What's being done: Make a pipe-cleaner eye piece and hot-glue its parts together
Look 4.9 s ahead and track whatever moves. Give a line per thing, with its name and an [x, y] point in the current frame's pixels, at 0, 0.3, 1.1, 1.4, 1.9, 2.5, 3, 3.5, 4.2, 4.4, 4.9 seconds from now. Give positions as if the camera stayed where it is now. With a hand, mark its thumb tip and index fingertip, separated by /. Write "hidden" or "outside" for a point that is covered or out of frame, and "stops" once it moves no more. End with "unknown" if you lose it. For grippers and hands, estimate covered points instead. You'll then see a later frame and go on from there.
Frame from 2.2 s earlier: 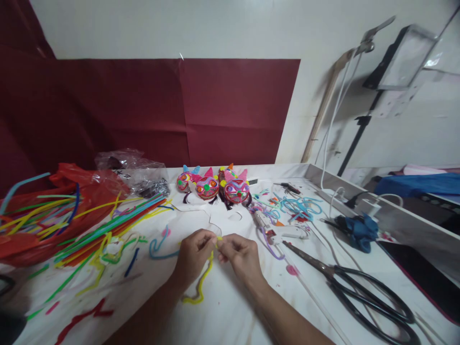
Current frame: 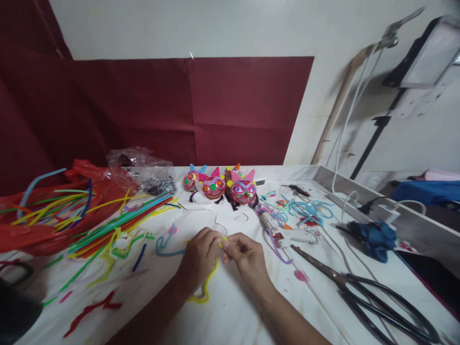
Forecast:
left hand: [217, 237]/[222, 246] [218, 239]/[224, 246] [217, 237]/[222, 246] [218, 237]/[222, 244] [221, 239]/[223, 243] [218, 237]/[224, 235] [218, 237]/[224, 239] stops

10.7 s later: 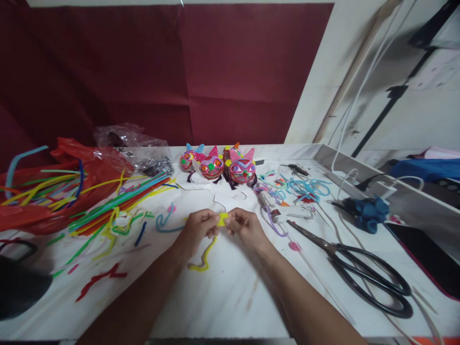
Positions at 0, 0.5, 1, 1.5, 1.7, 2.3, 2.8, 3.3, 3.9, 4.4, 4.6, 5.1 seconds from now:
yellow pipe-cleaner coil: [223, 219] [221, 217] [207, 208] stops
long wavy yellow pipe cleaner: [206, 253] [206, 253] [211, 247] [206, 233] [217, 201] [222, 239] [219, 262] [224, 261] [223, 256] stops
left hand: [223, 218]/[219, 223] [219, 217]/[216, 218] [199, 208]/[201, 206] [193, 201]/[196, 198] [196, 199]/[199, 198] [208, 203]/[211, 205] [219, 224]/[218, 235] [221, 224]/[222, 226] [220, 220]/[223, 223] [221, 221]/[223, 224] [223, 220]/[225, 221] [218, 218]/[220, 224]
right hand: [221, 220]/[226, 223] [222, 218]/[226, 221] [218, 241]/[209, 243] [218, 232]/[217, 236] [227, 221]/[228, 220] [240, 201]/[236, 198] [226, 219]/[221, 223] [233, 222]/[226, 224] [227, 219]/[224, 220] [228, 220]/[226, 225] [225, 215]/[228, 221] [223, 219]/[220, 219]

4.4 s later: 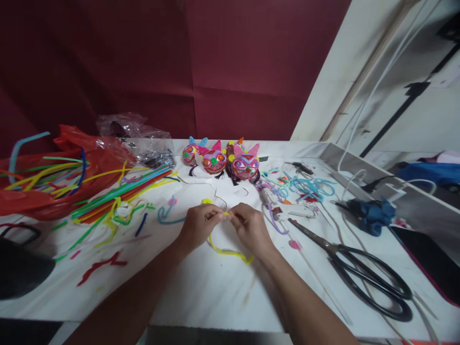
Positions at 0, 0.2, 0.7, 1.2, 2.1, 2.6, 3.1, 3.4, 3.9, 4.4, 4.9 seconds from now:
long wavy yellow pipe cleaner: [223, 251] [224, 255] [223, 251] [224, 252] [224, 252] [223, 251] [223, 251] [225, 253] [229, 256] [223, 249] [216, 258]
right hand: [229, 216]/[226, 220] [226, 210]/[229, 217] [224, 214]/[221, 214] [228, 220]/[223, 225] [223, 213]/[222, 216] [226, 220]/[224, 227] [225, 217]/[222, 221] [224, 213]/[223, 219] [225, 211]/[226, 210] [224, 213]/[220, 210] [228, 211]/[226, 214]

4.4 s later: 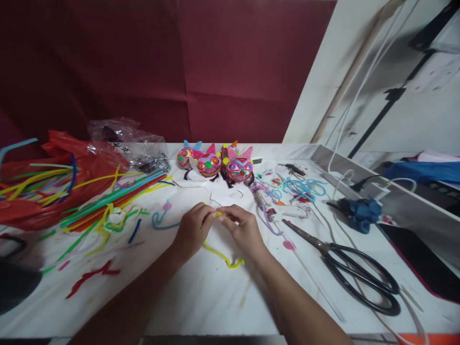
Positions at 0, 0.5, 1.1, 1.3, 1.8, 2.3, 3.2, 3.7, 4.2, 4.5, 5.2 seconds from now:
long wavy yellow pipe cleaner: [217, 253] [210, 262] [219, 252] [208, 257] [197, 255] [218, 257] [211, 255] [221, 252] [203, 259] [201, 254] [226, 250]
right hand: [218, 216]/[214, 213] [222, 214]/[221, 217] [219, 213]/[220, 212] [216, 214]/[217, 214] [221, 217]/[219, 221] [219, 215]/[221, 214] [222, 216]/[219, 218] [220, 213]/[220, 212] [223, 220]/[216, 223] [224, 219]/[219, 223] [221, 212]/[221, 216]

